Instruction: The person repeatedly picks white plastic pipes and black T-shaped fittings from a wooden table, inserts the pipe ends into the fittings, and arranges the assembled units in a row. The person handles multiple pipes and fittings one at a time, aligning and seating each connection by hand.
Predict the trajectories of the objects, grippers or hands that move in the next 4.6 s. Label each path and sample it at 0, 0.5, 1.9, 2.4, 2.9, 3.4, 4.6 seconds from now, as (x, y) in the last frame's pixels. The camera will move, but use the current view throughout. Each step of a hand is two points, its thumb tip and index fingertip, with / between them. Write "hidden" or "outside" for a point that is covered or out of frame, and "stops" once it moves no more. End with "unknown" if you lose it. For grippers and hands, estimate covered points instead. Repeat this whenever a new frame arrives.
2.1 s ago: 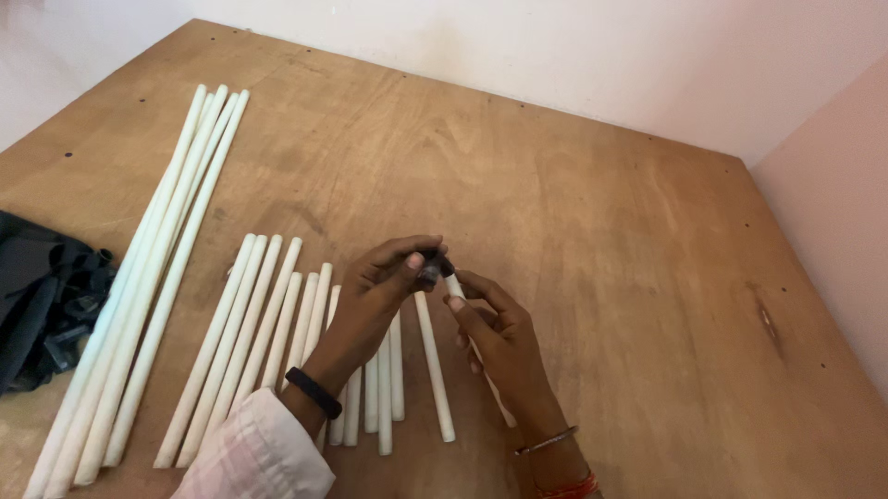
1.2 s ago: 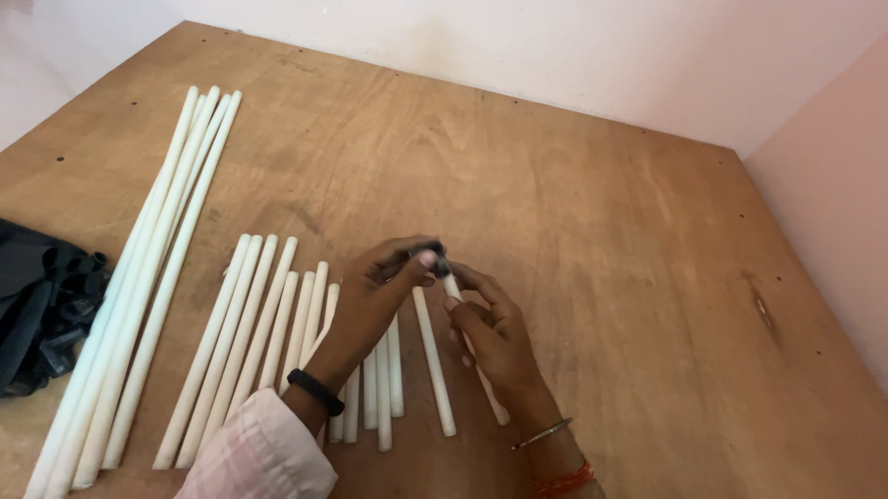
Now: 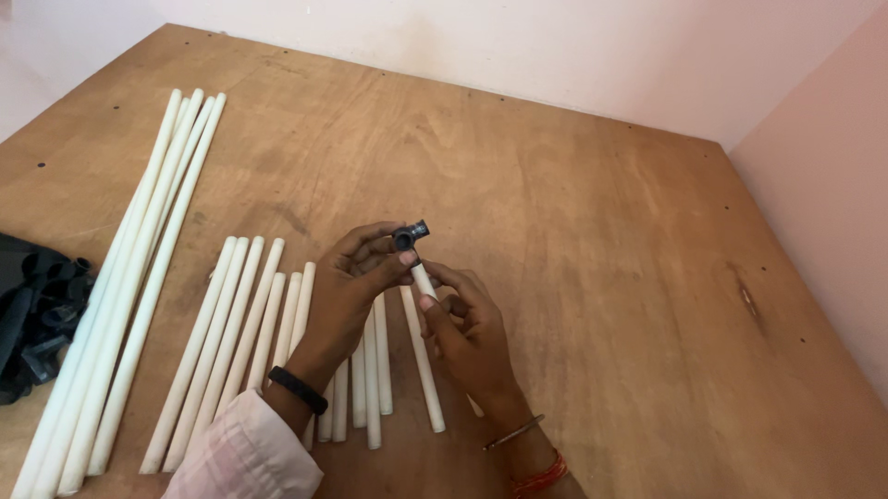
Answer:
short white plastic pipe: (448, 340) (448, 339) (449, 340) (450, 340) (451, 341) (448, 347) (468, 349)
black plastic pipe fitting: (409, 240) (407, 237) (417, 243) (419, 243) (421, 247) (423, 249) (468, 257)
left hand: (406, 256)/(402, 226) (405, 256)/(397, 226) (417, 270)/(415, 227) (417, 269)/(414, 226) (419, 273)/(416, 238) (420, 272)/(419, 235) (397, 264)/(388, 250)
right hand: (422, 299)/(420, 265) (422, 300)/(420, 265) (418, 300)/(421, 269) (420, 297)/(425, 267) (429, 289)/(414, 306) (429, 285)/(411, 309) (452, 303)/(470, 293)

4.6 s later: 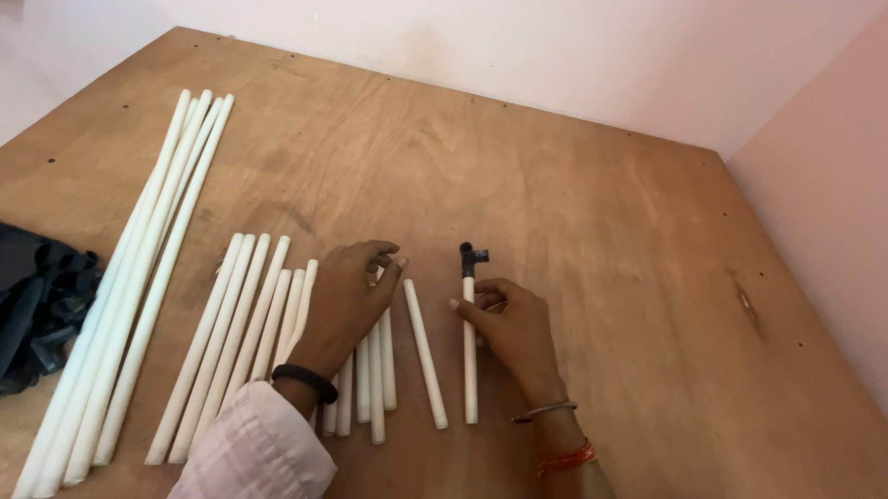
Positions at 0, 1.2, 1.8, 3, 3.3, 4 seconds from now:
left hand: (402, 263)/(393, 249) (421, 302)/(410, 278) (414, 292)/(415, 274) (50, 308)/(34, 285) (69, 324)/(79, 297) (120, 261)/(121, 240)
right hand: (456, 303)/(472, 294) (446, 303)/(468, 295) (410, 338)/(424, 311) (404, 329)/(414, 309) (404, 329)/(412, 310) (401, 325)/(410, 300)

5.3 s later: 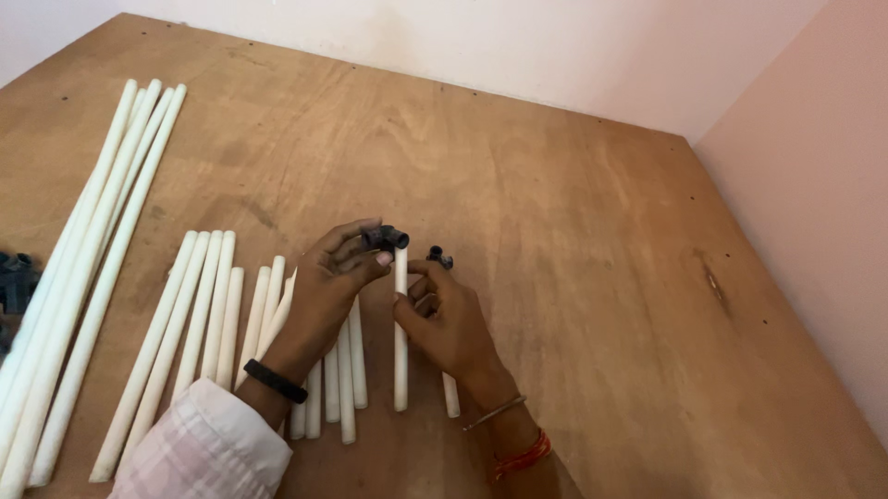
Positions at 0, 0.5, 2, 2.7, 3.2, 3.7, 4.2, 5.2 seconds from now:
short white plastic pipe: (401, 330) (398, 330) (389, 324) (388, 305) (391, 298) (390, 335) (414, 353) (416, 355)
black plastic pipe fitting: (384, 238) (383, 230) (374, 210) (384, 199) (395, 198) (424, 232) (419, 243) (414, 245)
left hand: (387, 259)/(382, 221) (384, 252)/(375, 219) (371, 231)/(370, 216) (365, 225)/(377, 212) (381, 235)/(384, 215) (406, 252)/(408, 211) (412, 277)/(413, 220) (417, 287)/(414, 228)
right hand: (396, 301)/(402, 274) (392, 309)/(397, 276) (376, 310)/(379, 270) (381, 293)/(383, 254) (398, 288)/(393, 247) (387, 300)/(456, 212) (399, 300)/(434, 219) (408, 300)/(426, 224)

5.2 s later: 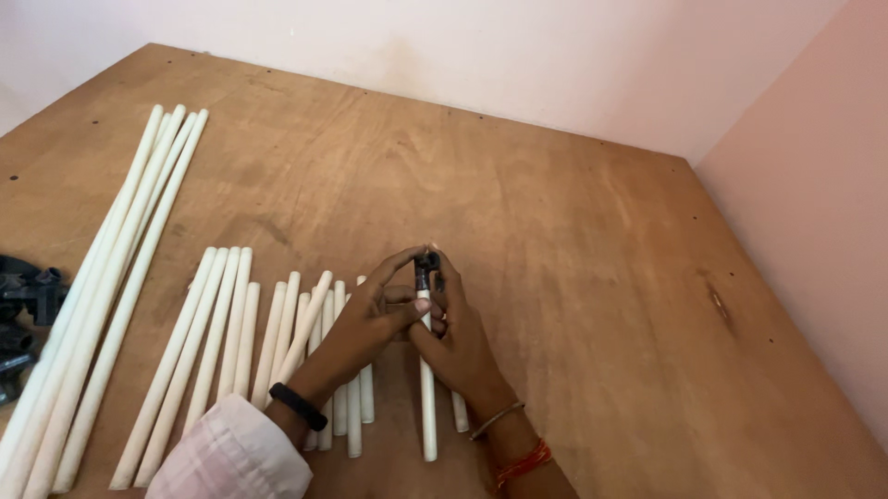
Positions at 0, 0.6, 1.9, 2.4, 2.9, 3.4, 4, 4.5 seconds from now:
short white plastic pipe: (426, 373) (429, 375) (424, 382) (411, 358) (404, 377) (401, 384) (402, 384) (406, 366)
left hand: (427, 305)/(424, 249) (423, 303)/(418, 260) (422, 303)/(416, 264) (412, 283)/(426, 262) (418, 281)/(438, 301) (413, 276)/(434, 306) (413, 277)/(444, 299) (410, 273)/(433, 278)
right hand: (418, 319)/(436, 245) (415, 326)/(434, 258) (410, 326)/(435, 258) (452, 280)/(458, 249) (445, 274)/(441, 260) (440, 275)/(436, 266) (454, 272)/(438, 269) (445, 278)/(445, 254)

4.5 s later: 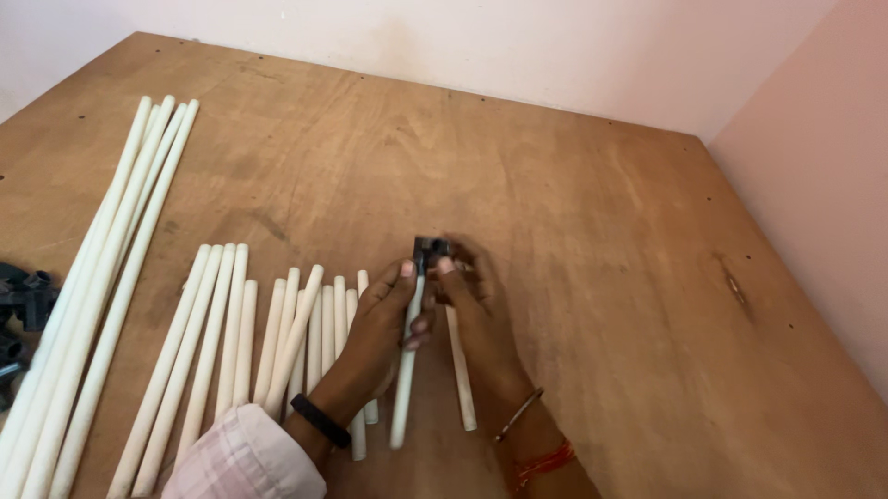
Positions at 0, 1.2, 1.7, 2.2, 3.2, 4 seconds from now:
short white plastic pipe: (408, 360) (412, 365) (409, 369) (418, 327) (418, 338) (417, 342)
black plastic pipe fitting: (429, 251) (449, 258) (441, 262) (418, 222) (422, 231) (418, 248)
left hand: (408, 265)/(433, 269) (425, 289)/(438, 271) (419, 289)/(432, 280) (403, 263)/(421, 251) (497, 333)/(474, 297) (474, 322)/(452, 284)
right hand: (445, 269)/(445, 244) (429, 281)/(440, 243) (423, 283)/(431, 244) (416, 299)/(412, 273) (411, 302)/(410, 286) (409, 316)/(414, 306)

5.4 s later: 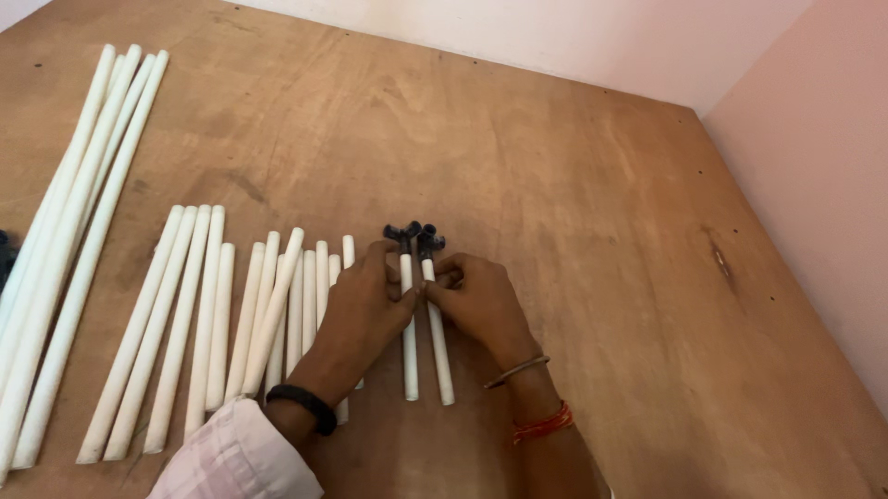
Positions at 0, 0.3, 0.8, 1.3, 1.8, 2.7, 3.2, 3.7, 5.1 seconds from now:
black plastic pipe fitting: (429, 241) (428, 241) (429, 240) (439, 228) (441, 225) (431, 234) (434, 234) (436, 241) (438, 240)
black plastic pipe fitting: (402, 234) (402, 238) (405, 238) (421, 216) (416, 211) (410, 233) stops
left hand: (419, 288)/(400, 254) (422, 290)/(404, 257) (431, 307)/(410, 257) (431, 278)/(412, 243) (426, 285)/(415, 260) (425, 288)/(405, 256) (423, 298)/(405, 262) stops
right hand: (426, 286)/(437, 272) (428, 287)/(436, 275) (424, 284)/(432, 271) (427, 276)/(431, 263) (427, 275)/(423, 259) (424, 285)/(430, 264) (424, 286)/(436, 260) (427, 289)/(438, 268) (426, 286)/(438, 269)

